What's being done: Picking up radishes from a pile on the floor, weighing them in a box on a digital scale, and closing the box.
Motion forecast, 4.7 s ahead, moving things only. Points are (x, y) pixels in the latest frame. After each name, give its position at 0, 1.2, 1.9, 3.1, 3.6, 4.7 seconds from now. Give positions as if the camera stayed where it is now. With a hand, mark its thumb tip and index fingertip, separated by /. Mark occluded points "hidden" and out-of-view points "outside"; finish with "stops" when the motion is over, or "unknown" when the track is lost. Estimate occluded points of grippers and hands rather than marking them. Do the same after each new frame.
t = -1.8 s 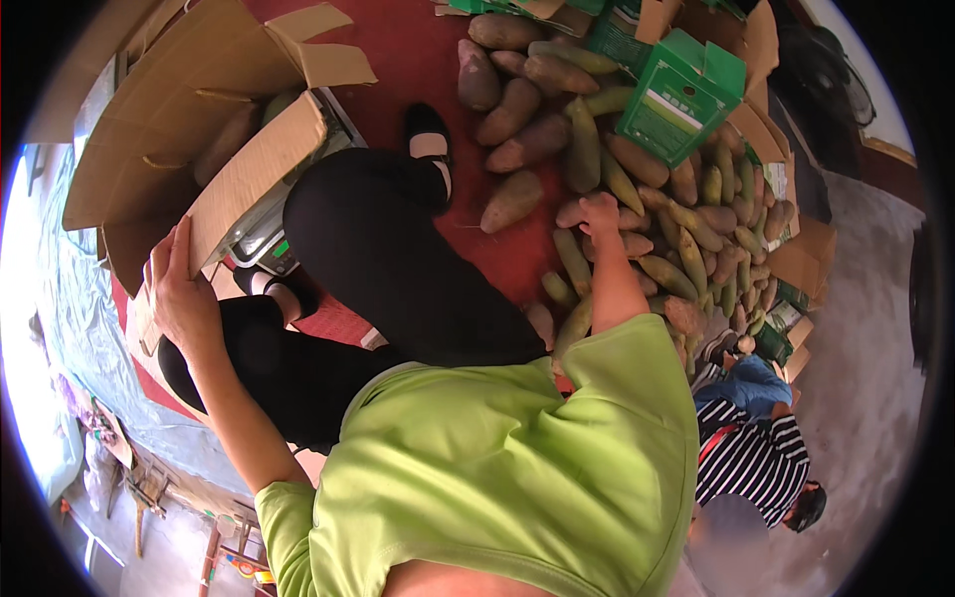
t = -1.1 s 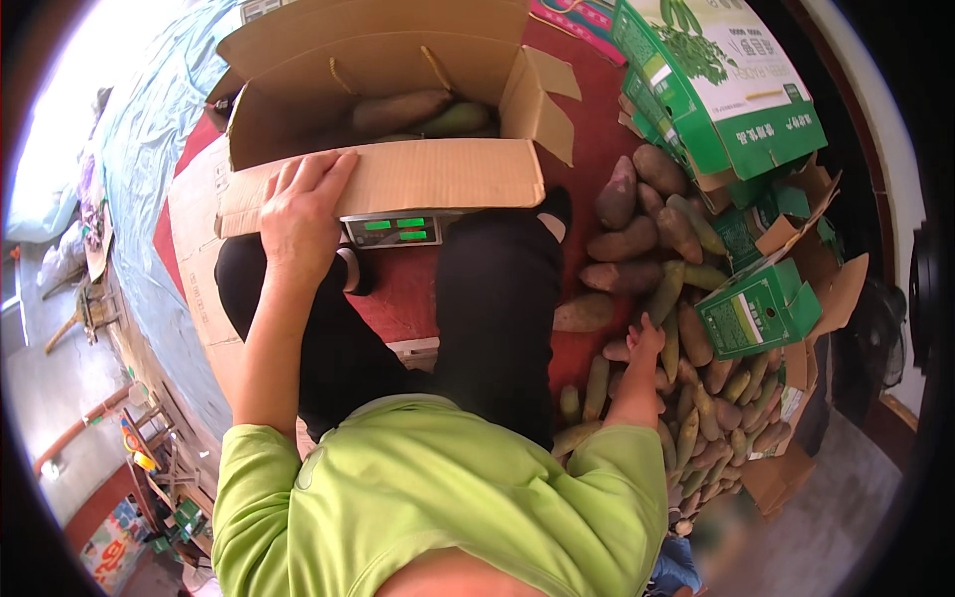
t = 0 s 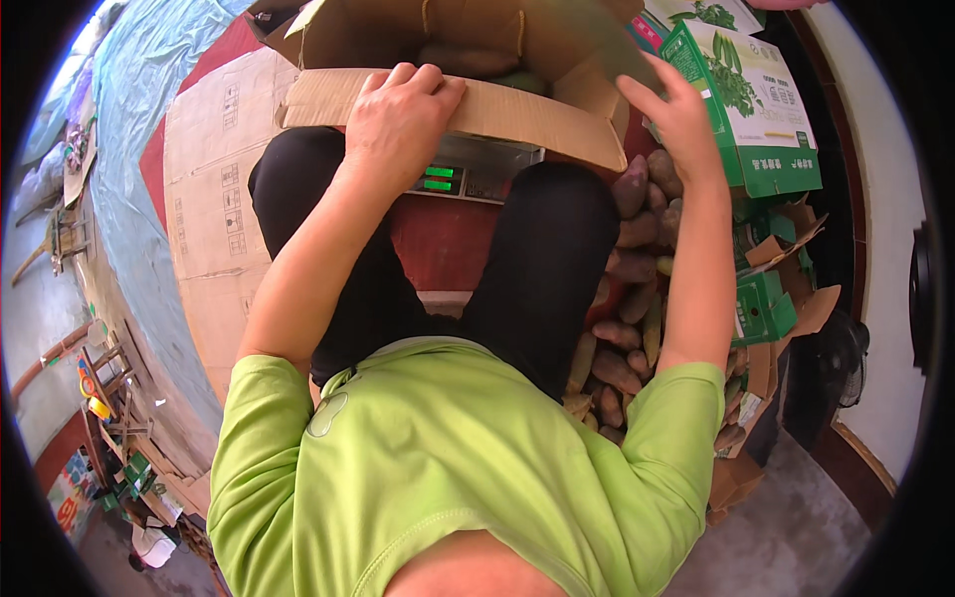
green and white cardboard radish box: (455, 75) (508, 69) (479, 83) (463, 72) (470, 85) (495, 67)
yellowish green radish: (568, 408) (568, 408) (548, 399) (418, 62) stops
left hand: (436, 107)/(454, 85) (392, 89)/(436, 67) (408, 110)/(448, 79) (428, 105)/(450, 88) (422, 108)/(451, 81) (394, 87)/(433, 62)
right hand: (631, 83)/(636, 58) (570, 379)/(576, 379) (550, 380)/(568, 374) (639, 71)/(651, 56) (568, 319)/(571, 313) (523, 347)/(525, 345)

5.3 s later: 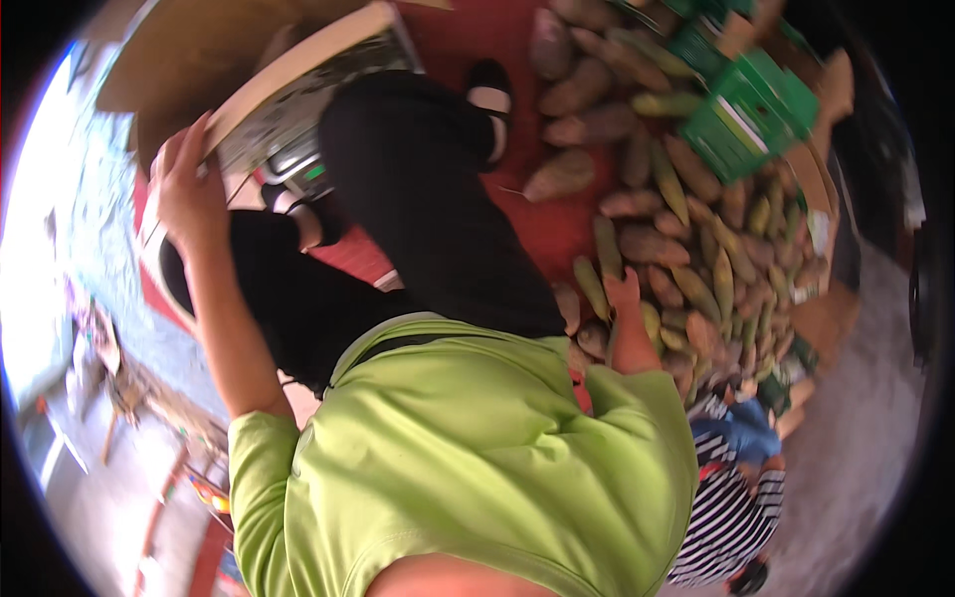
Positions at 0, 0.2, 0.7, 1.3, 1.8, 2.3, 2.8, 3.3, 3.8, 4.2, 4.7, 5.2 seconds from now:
green and white cardboard radish box: (254, 82) (242, 111) (232, 102) (219, 93) (231, 92) (250, 81) (254, 77) (236, 79) (209, 78) (261, 42) (246, 40) (114, 206)
thick green radish: (607, 246) (600, 244) (587, 243) (569, 190) outside (224, 83) (224, 83) (224, 83) (224, 83) hidden hidden hidden
left hand: (204, 156)/(205, 116) (209, 158)/(208, 120) (217, 157)/(212, 122) (230, 156)/(225, 134) (227, 156)/(225, 133) (213, 153)/(210, 129) (201, 155)/(179, 128) (208, 151)/(186, 124) (192, 157)/(188, 137) (190, 142)/(195, 135) (158, 159)/(158, 160) (117, 333)/(113, 337)
right hand: (602, 275)/(624, 265) (592, 278)/(621, 263) (581, 275)/(603, 265) (587, 236)/(591, 226) outside outside outside outside outside outside outside (42, 175)/(42, 160)

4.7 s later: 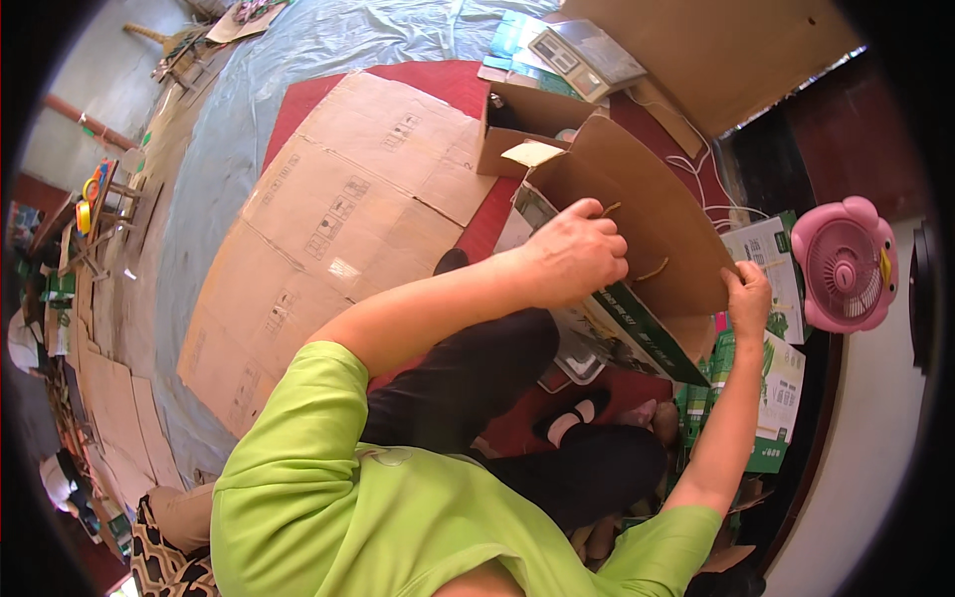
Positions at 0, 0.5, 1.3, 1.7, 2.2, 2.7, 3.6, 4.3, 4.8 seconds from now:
green and white cardboard radish box: (627, 254) (515, 158) (233, 378) (281, 391) stops
cardboard radish box with green flaps: (683, 544) (683, 544) (683, 544) (683, 544) (683, 544) (683, 544) (705, 553) (820, 551) (796, 373)
left hand: (597, 276)/(597, 275) (398, 189)/(396, 185) (174, 359)/(176, 357) (201, 290)/(202, 284) (430, 293)/(441, 286) (587, 378)/(597, 376) (610, 367)/(614, 364) (631, 349)/(637, 345) (647, 254)/(666, 197)
right hand: (725, 270)/(731, 271) (631, 109)/(640, 103) (280, 309)/(285, 307) (396, 238)/(399, 234) (699, 452)/(705, 447) (667, 523)/(671, 536) (700, 553)/(700, 552) outside/(785, 587) (810, 436)/(806, 418)

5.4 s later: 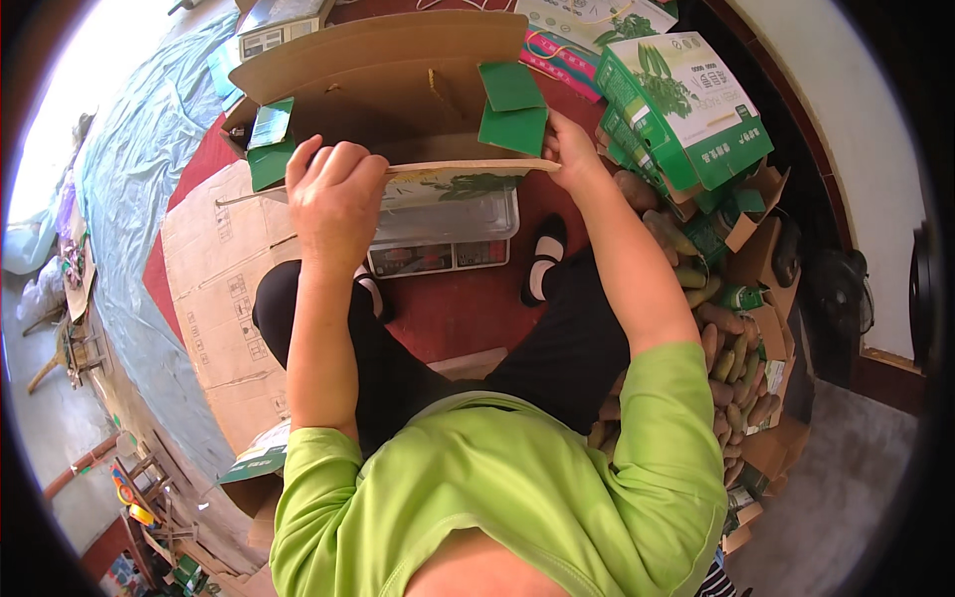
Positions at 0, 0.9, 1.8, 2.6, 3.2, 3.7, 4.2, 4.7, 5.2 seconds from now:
cardboard radish box with green flaps: (395, 119) (435, 150) (443, 159) (464, 154) (465, 155) (457, 154) (456, 153) (456, 133) (455, 149)
reddish brown radish: (627, 373) (627, 373) (627, 373) (627, 373) (614, 370) (623, 336) (650, 178) hidden hidden
left hand: (381, 170)/(380, 169) (421, 209)/(430, 201) (405, 203)/(420, 191) (385, 204)/(410, 181) (382, 210)/(410, 183) (396, 216)/(419, 189) (403, 215)/(427, 190) (392, 215)/(417, 187) (384, 209)/(407, 184)
right hand: (546, 99)/(540, 118) (554, 132)/(545, 140) (638, 94)/(626, 90) (593, 369)/(591, 371) (624, 372)/(616, 382) (613, 334)/(635, 337) (639, 192)/(672, 162) (455, 160)/(453, 151) (621, 213)/(625, 205)

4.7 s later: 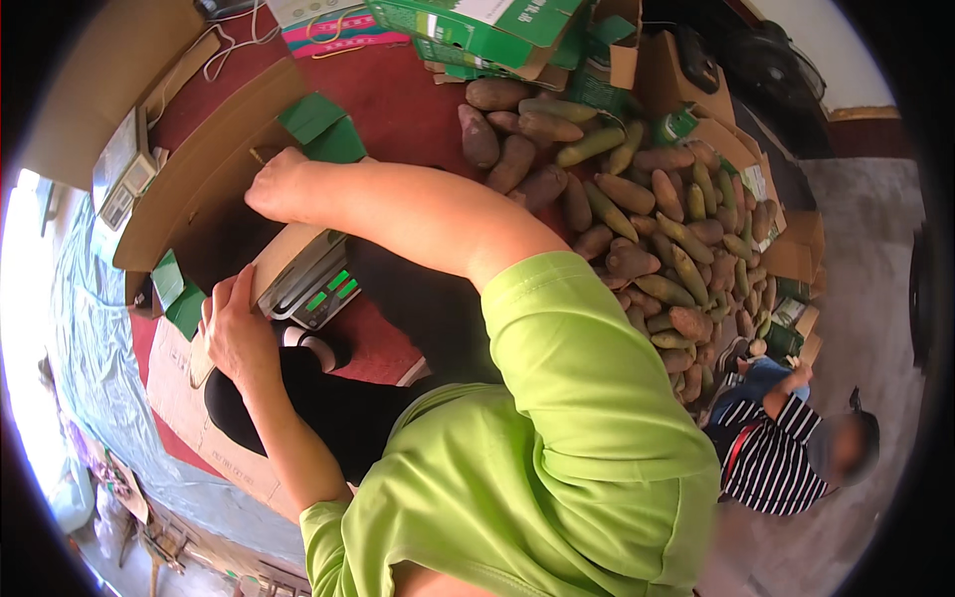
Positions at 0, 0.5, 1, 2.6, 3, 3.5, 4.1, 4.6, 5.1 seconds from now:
cardboard radish box with green flaps: (239, 201) (251, 210) (263, 212) (248, 221) (236, 230) (231, 230) (229, 242) (253, 212) (258, 211)
plump brown radish: (631, 261) (631, 261) (631, 261) (624, 254) (623, 239) (315, 125) (222, 246) hidden hidden
right hand: (272, 210)/(269, 203) (447, 137)/(447, 127) (555, 281)/(556, 280) (625, 270)/(622, 246) (629, 227)/(642, 211) (381, 91)/(374, 45) (209, 225)/(198, 185) (468, 134)/(466, 126) (487, 235)/(502, 218)

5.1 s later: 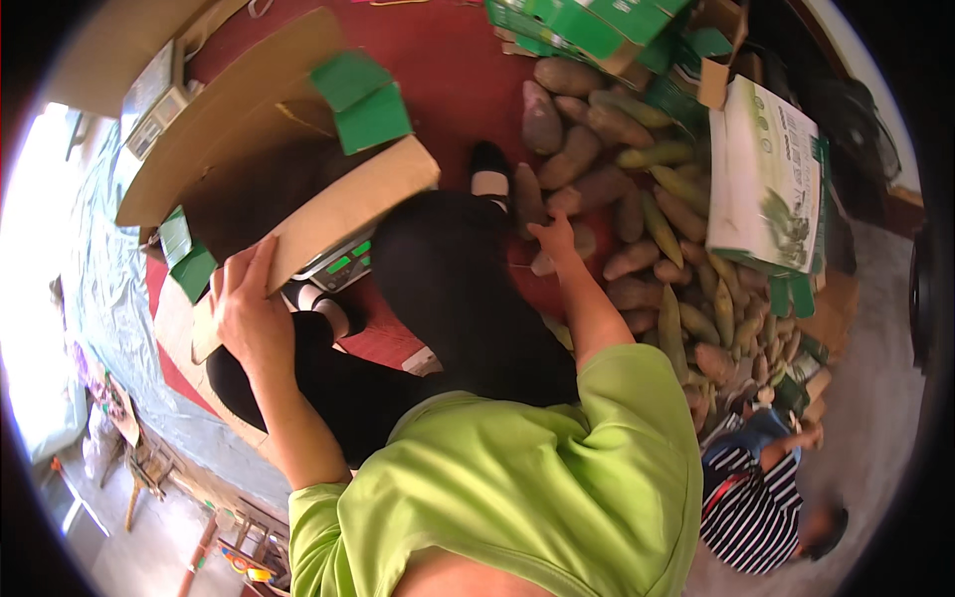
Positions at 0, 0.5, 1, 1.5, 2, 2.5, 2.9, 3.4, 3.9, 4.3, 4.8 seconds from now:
cardboard radish box with green flaps: (284, 179) (273, 185) (259, 193) (265, 185) (260, 173) (275, 171) (275, 180) (270, 177) (261, 183) (262, 177) (284, 169)
green and white printed radish box: (764, 179) (764, 179) (764, 179) (764, 179) (764, 179) (764, 179) (747, 226) (752, 244) (843, 141) outside hidden
long brown radish: (527, 199) (529, 194) (532, 175) (251, 132) hidden hidden hidden hidden hidden hidden hidden
left hand: (265, 285)/(271, 238) (277, 297)/(275, 248) (273, 282)/(276, 243) (272, 273)/(278, 240) (266, 276)/(272, 234) (262, 274)/(267, 231) (264, 271)/(267, 233) (268, 266)/(271, 231) (266, 267)/(272, 234) (268, 270)/(270, 236) (254, 264)/(262, 227)
right hand: (531, 227)/(550, 211) (524, 223)/(553, 206) (561, 192)/(554, 184) (293, 140)/(317, 69) (342, 138)/(348, 114) (656, 267)/(659, 265) (696, 252)/(690, 252) (765, 286)/(754, 282) (872, 277)/(862, 269) (744, 56)/(744, 47) (592, 280)/(591, 271)

